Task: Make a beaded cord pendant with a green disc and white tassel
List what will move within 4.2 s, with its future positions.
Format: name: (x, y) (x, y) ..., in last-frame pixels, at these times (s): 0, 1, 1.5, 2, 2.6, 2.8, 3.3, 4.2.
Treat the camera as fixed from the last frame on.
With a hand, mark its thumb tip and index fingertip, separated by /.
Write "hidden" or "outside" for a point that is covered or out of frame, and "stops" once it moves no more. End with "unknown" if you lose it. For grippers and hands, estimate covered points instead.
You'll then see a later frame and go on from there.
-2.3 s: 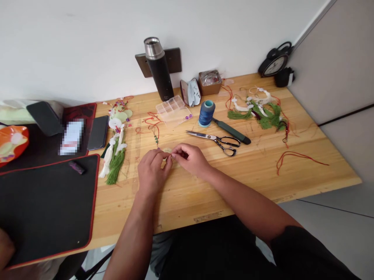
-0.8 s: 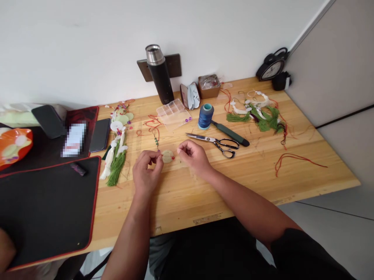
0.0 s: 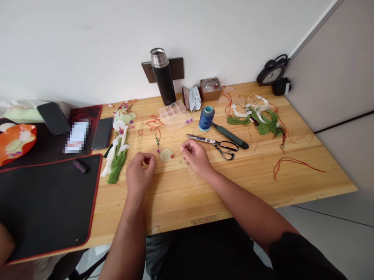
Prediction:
left hand: (153, 158)/(154, 160) (160, 163)/(161, 166) (170, 171)/(172, 174) (175, 178)/(176, 180) (176, 179)/(181, 170) (173, 180)/(180, 171) (176, 183)/(182, 174) (180, 185)/(184, 177)
right hand: (179, 148)/(184, 150) (177, 151)/(179, 151) (186, 157)/(187, 157) (194, 156)/(192, 156) (188, 167)/(182, 163) (190, 167)/(184, 163) stops

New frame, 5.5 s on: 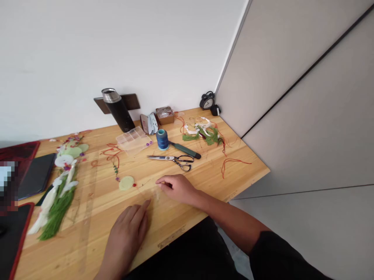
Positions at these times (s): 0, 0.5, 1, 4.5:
white tassel: (191, 131) (191, 131) (191, 131) (201, 134)
right hand: (159, 186)/(154, 184) (198, 153)/(196, 157) (198, 138)/(194, 135) (203, 124)/(201, 130)

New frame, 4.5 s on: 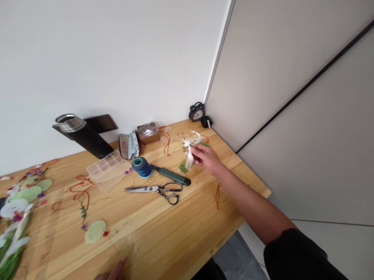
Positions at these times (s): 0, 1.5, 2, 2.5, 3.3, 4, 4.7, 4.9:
white tassel with loop: hidden (196, 144) (198, 147) (175, 176) (118, 261) (134, 270) outside (130, 279)
white tassel: (189, 158) (215, 140) stops
right hand: (189, 148)/(189, 152) (195, 149)/(197, 150) (196, 146)/(197, 150) (175, 174)/(179, 178) (140, 249)/(140, 254) (124, 263)/(132, 262) (120, 264)/(130, 257) (118, 263)/(128, 257)

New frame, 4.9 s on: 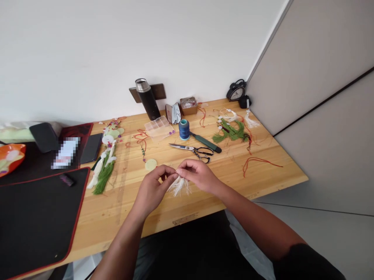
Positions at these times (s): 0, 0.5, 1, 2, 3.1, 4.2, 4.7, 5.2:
white tassel with loop: (180, 184) (181, 184) (177, 182) (178, 181) (185, 186) (183, 184) (176, 185) (197, 179)
left hand: (178, 174)/(176, 176) (177, 171)/(175, 173) (168, 164)/(166, 170) (163, 166)/(161, 172) (163, 180)/(161, 184) (165, 178)/(164, 183) stops
right hand: (176, 171)/(178, 174) (176, 171)/(174, 172) (170, 185)/(177, 181) (177, 187)/(179, 187) (192, 188)/(196, 192) (180, 177)/(179, 174) (163, 188)/(160, 178) (166, 183)/(164, 183)

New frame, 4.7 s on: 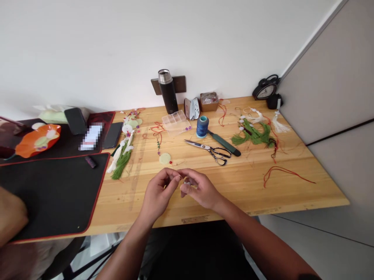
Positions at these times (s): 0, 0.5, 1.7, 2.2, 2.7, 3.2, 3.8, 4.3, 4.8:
white tassel with loop: (190, 184) (213, 182) (215, 185) (215, 184) (217, 184) (219, 187) (216, 187) (213, 182) (208, 181)
left hand: (181, 175)/(179, 180) (179, 174)/(176, 178) (179, 183)/(177, 186) (179, 183)/(177, 187) (169, 180)/(168, 180) (173, 161)/(174, 161) (174, 138)/(173, 139) (180, 160)/(179, 161) (180, 161)/(180, 163)
right hand: (177, 186)/(174, 175) (180, 181)/(177, 180) (182, 182)/(182, 187) (183, 185)/(183, 190) (185, 183)/(186, 188) (188, 180)/(189, 184) (187, 177)/(188, 179) (190, 166)/(191, 170) (186, 164)/(189, 168)

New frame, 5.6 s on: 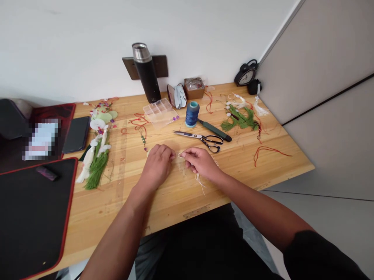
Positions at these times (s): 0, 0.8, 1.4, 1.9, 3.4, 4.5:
white tassel with loop: (202, 173) (204, 168) (206, 166) stops

